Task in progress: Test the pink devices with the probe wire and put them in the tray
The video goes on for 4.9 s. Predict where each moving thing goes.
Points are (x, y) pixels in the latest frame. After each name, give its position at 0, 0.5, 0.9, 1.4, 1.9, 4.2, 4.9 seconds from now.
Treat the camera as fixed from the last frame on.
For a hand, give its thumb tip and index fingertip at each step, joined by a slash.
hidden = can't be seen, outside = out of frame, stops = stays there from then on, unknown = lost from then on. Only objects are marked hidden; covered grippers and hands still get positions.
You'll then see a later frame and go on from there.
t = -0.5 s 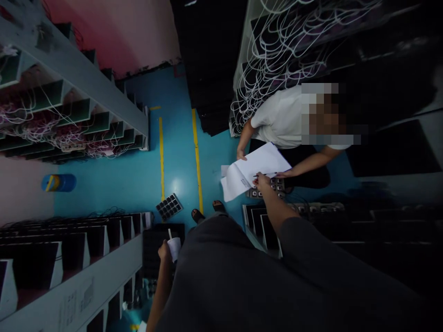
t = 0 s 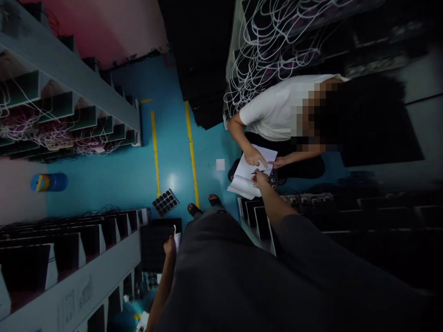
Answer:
blue clipboard with paper sheets: (253, 172) (254, 180) hidden hidden hidden (259, 179) (259, 179)
black pen: (262, 172) (264, 161) stops
white paper slip with tape: hidden (175, 245) (162, 285) outside (143, 331) (172, 239) (183, 254)
right hand: (256, 167)/(256, 170) (246, 172)/(248, 174) (156, 292)/(156, 273) outside/(152, 328) outside/(143, 316) (166, 226)/(163, 225) (160, 234)/(160, 232)

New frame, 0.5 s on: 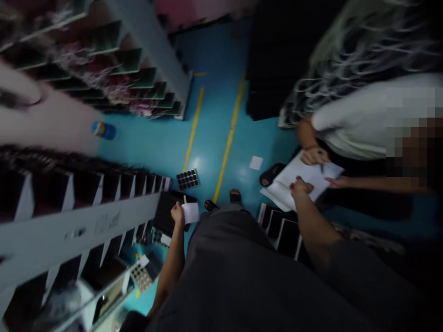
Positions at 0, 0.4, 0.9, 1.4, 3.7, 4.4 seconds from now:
white paper slip with tape: (190, 212) (173, 237) (155, 275) (151, 262) (194, 205) (201, 221)
left hand: (181, 198)/(180, 200) (152, 230)/(160, 228) (148, 280)/(153, 283) (143, 260)/(149, 263) (168, 194)/(174, 194) (190, 200)/(190, 198)
right hand: (289, 172)/(290, 174) (169, 240)/(170, 226) (151, 276)/(156, 263) (145, 264)/(153, 252) (192, 193)/(190, 190) (187, 196)/(187, 195)

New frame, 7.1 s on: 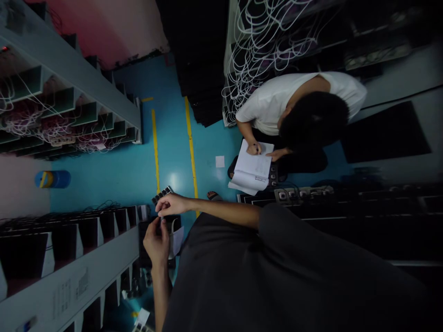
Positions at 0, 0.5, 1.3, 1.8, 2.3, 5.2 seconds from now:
blue clipboard with paper sheets: (252, 167) (252, 167) (252, 167) (252, 167) (252, 167) (231, 221)
black pen: (256, 148) (256, 148) (256, 148) hidden hidden (225, 254)
white paper slip with tape: (177, 241) (178, 243) (178, 236) (183, 190) (228, 148) hidden
left hand: (163, 221)/(161, 217) (163, 221)/(161, 218) (164, 215)/(162, 212) (184, 166)/(183, 166) (254, 144)/(250, 146) (254, 276)/(248, 252)
right hand: (158, 216)/(157, 213) (158, 217)/(156, 214) (159, 211)/(157, 208) (181, 161)/(180, 158) (255, 137)/(258, 137) (208, 269)/(203, 261)

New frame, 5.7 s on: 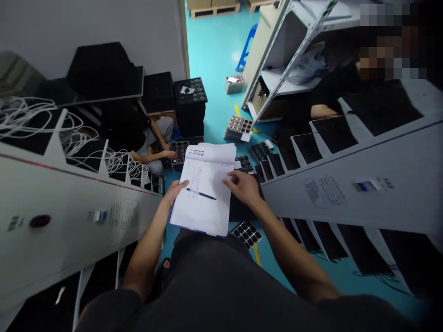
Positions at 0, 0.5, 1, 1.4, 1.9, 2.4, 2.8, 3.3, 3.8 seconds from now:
blue clipboard with paper sheets: (204, 190) (215, 132) (232, 101) (241, 84) (242, 69) (241, 43) (244, 31) (246, 9) (251, 2)
black pen: (202, 194) (213, 126) (229, 87) (240, 66) (241, 52) (237, 30) (240, 17) outside outside
left hand: (192, 181)/(190, 184) (207, 111)/(204, 122) (225, 76)/(221, 90) (235, 53)/(229, 71) (236, 38)/(233, 56) (233, 17)/(231, 35) (237, 8)/(235, 25) outside/(239, 9) outside
right hand: (219, 182)/(223, 179) (221, 128)/(221, 128) (249, 82)/(247, 75) (256, 65)/(258, 61) (253, 55)/(250, 55) (242, 29)/(240, 31) (246, 14)/(245, 16) outside outside

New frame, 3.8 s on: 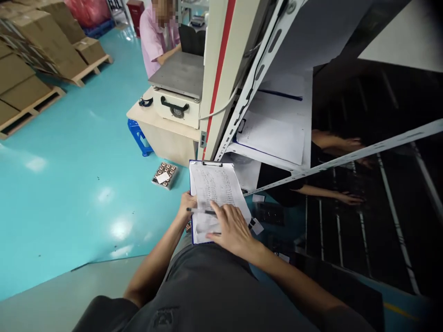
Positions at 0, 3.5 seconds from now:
left hand: (208, 192)/(204, 195) (91, 172)/(112, 176)
right hand: (211, 230)/(211, 203) (144, 181)/(150, 173)

